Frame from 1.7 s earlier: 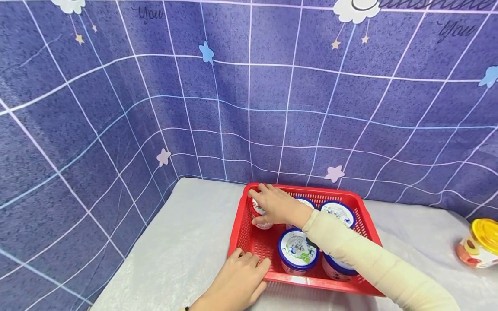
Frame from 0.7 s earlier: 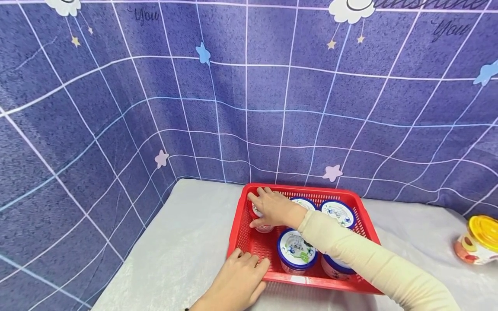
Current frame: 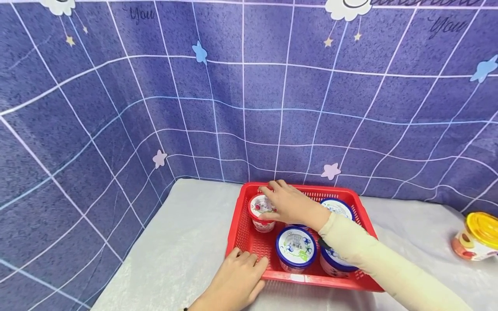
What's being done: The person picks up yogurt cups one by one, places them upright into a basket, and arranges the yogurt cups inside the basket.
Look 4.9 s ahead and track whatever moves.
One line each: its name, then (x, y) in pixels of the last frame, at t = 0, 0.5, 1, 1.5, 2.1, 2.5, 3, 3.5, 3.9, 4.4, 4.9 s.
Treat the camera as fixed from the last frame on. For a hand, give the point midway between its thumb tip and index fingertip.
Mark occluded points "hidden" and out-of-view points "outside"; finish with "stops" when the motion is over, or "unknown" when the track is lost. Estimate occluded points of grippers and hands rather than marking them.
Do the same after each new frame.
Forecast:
right hand: (255, 203) (268, 202) (286, 193) (313, 192) (339, 195) (364, 200) (391, 201) (414, 203) (429, 205) (446, 203) (461, 206)

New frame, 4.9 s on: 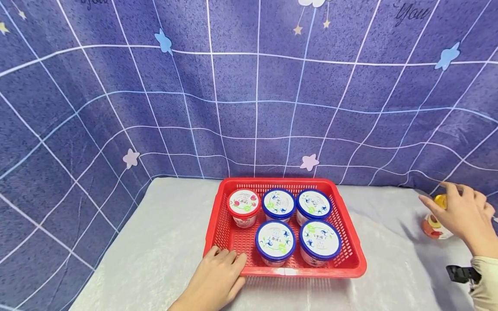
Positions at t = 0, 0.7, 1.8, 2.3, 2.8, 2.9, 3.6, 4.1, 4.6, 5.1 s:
yellow-lidded peach yogurt cup: (444, 218) (442, 217) (440, 218) (433, 210) (420, 207) (415, 206) (390, 201) (370, 197) (357, 196) (331, 194)
right hand: (429, 191) (431, 199) (429, 200) (422, 193) (410, 187) (406, 186) (392, 177) (382, 175) (364, 176) (328, 178)

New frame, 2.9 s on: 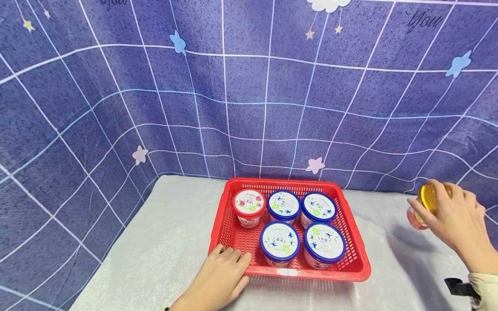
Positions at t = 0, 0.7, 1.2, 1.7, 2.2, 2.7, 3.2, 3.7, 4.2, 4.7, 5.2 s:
yellow-lidded peach yogurt cup: (427, 207) (407, 201) (394, 196) (380, 194) (346, 193) (317, 194) (295, 208) (308, 225) (322, 221) (323, 224) (321, 227)
right hand: (413, 192) (399, 183) (389, 180) (371, 181) (335, 181) (307, 185) (291, 191) (294, 194) (330, 203) (329, 207) (325, 208)

